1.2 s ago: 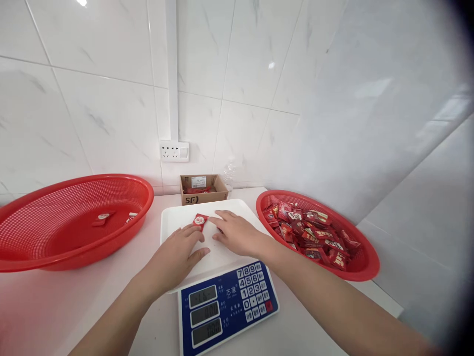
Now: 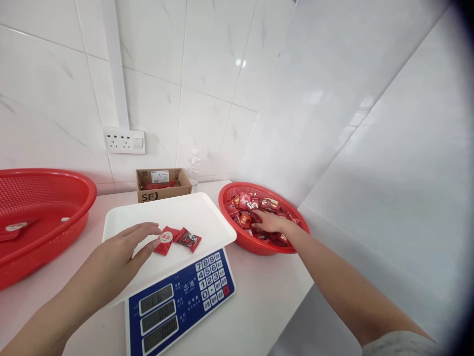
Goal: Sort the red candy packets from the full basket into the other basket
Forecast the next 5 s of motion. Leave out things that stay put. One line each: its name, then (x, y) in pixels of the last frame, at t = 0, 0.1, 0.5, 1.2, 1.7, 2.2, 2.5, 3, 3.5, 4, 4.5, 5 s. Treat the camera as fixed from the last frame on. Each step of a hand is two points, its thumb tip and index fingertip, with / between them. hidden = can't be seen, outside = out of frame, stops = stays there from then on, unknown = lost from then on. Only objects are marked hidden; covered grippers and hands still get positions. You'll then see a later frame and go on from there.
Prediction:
shiny red candy packet: (248, 201) (248, 201) (248, 201) (248, 201) (248, 201) (240, 196) (239, 196) (194, 198) (182, 218) (176, 220) (148, 220) (162, 215)
left hand: (155, 240)/(159, 234) (158, 242)/(161, 236) (156, 241)/(158, 234) (158, 244)/(162, 236) (168, 261)/(176, 240) (164, 257)/(173, 238) (164, 257)/(173, 237) (165, 262)/(174, 238) (166, 263)/(172, 239) (167, 266)/(175, 239) stops
right hand: (253, 224)/(251, 211) (251, 223)/(249, 208) (259, 203)/(253, 198) (261, 202)/(258, 191) (260, 200)/(255, 196) (234, 213)/(230, 201) (245, 200)/(239, 194) (209, 196)/(197, 195) (188, 218)/(178, 225) (150, 201)/(147, 197) (160, 224)/(145, 212) (172, 217)/(157, 216)

